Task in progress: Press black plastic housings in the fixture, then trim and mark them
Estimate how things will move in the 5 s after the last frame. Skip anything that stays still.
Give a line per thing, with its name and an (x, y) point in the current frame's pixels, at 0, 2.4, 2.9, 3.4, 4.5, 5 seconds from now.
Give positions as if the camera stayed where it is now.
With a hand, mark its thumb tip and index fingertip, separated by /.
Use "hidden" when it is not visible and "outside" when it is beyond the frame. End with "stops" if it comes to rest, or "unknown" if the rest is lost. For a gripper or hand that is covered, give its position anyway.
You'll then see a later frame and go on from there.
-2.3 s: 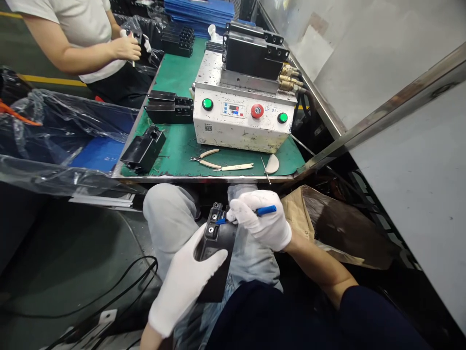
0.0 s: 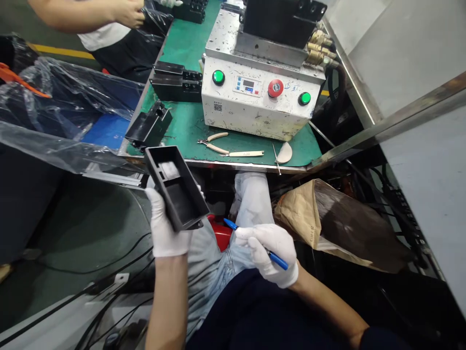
blue marker pen: (256, 244) (260, 185) (247, 187) (280, 183) (270, 193) (261, 191)
black plastic housing: (177, 187) hidden hidden (213, 250) (154, 24) (180, 58)
right hand: (248, 241)/(235, 236) (257, 168)/(234, 186) (244, 164)/(217, 190) (281, 166)/(252, 180) (272, 183)/(258, 197) unknown

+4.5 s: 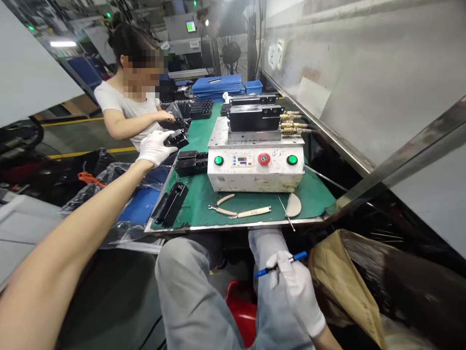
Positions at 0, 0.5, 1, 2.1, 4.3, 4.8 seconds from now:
blue marker pen: (281, 264) (269, 263) (256, 262) outside (241, 262) (229, 266)
black plastic housing: (175, 141) (193, 148) stops
black plastic housing: (170, 204) (170, 204) (174, 204) (184, 255) hidden hidden
left hand: (179, 148)/(174, 133) (191, 145)/(195, 142) (184, 209)/(173, 201) (188, 249)/(176, 238) unknown

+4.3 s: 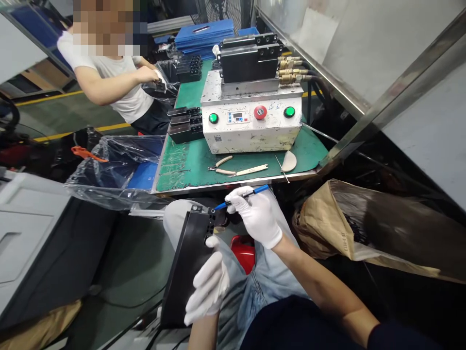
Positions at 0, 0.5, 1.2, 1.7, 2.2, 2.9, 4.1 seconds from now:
blue marker pen: (242, 197) (232, 196) (265, 194) (266, 197) (261, 206) (253, 224) (303, 179)
black plastic housing: hidden hidden (230, 264) (239, 267) (241, 266) (239, 258) (191, 143)
right hand: (231, 193)/(229, 201) (221, 192)/(218, 201) (253, 190)/(247, 203) (256, 191)/(249, 201) (248, 203)/(243, 214) (236, 225)/(237, 235) (300, 174)/(288, 178)

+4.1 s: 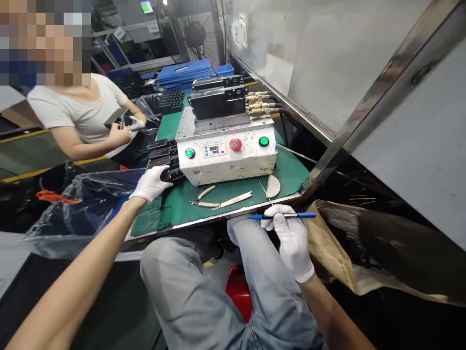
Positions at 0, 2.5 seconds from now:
blue marker pen: (282, 216) (350, 254)
left hand: (172, 183)/(169, 167) (277, 153)/(270, 150)
right hand: (278, 211)/(268, 215) (350, 246)/(329, 246)

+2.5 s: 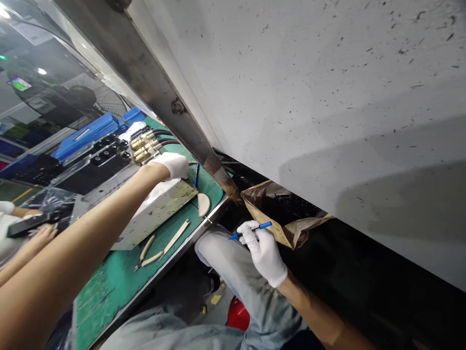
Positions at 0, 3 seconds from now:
blue marker pen: (250, 231) (177, 161)
right hand: (244, 227)/(239, 233) (171, 161)/(175, 163)

